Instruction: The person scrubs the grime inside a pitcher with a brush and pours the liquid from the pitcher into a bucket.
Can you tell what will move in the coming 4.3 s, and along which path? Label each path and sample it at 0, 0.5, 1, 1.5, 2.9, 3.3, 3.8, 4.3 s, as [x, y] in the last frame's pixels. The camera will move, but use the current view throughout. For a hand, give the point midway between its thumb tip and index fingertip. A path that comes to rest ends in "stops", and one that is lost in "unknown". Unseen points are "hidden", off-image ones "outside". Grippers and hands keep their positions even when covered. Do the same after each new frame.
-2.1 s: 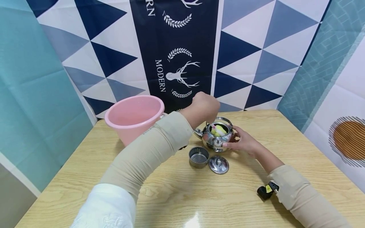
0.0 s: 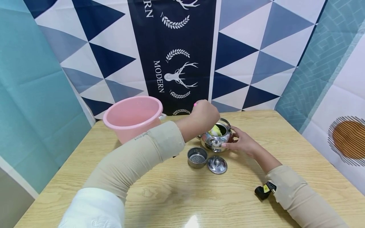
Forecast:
left hand: [211, 121] [212, 115] [223, 111] [223, 120] [222, 109] [223, 120] [216, 124] [212, 118]

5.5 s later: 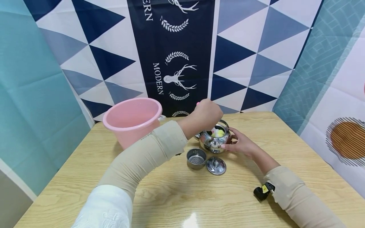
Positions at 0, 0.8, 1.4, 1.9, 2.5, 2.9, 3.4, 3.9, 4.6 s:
yellow sponge brush with pink and white handle: [213, 130] [208, 127] [213, 126] [212, 128] [208, 127] [208, 124] [211, 126] [207, 127] [208, 122]
left hand: [215, 120] [208, 117] [212, 117] [212, 121] [205, 117] [206, 116] [210, 121] [206, 119] [208, 114]

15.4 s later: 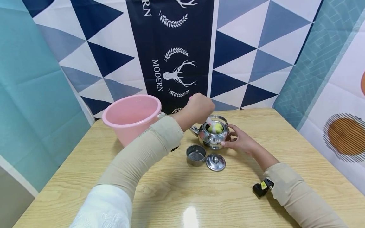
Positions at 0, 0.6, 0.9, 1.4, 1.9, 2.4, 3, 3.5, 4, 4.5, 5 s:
yellow sponge brush with pink and white handle: [209, 121] [208, 126] [205, 124] [206, 122] [208, 121] [208, 119] [206, 117] [205, 114] [203, 112] stops
left hand: [208, 114] [205, 118] [203, 116] [203, 113] [207, 112] [207, 111] [204, 107] [202, 103] [200, 100] stops

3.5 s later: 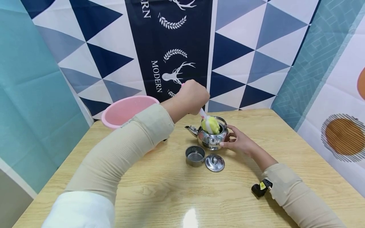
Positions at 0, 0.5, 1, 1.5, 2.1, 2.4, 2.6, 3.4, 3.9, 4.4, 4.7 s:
yellow sponge brush with pink and white handle: [204, 115] [202, 112] [202, 111] [201, 112] [191, 119] [185, 128] [184, 131] [173, 129] [162, 140] [157, 148] [155, 152]
left hand: [201, 104] [199, 101] [200, 99] [198, 100] [184, 115] [175, 132] [173, 138] [163, 144] [149, 154] [144, 159] [143, 163]

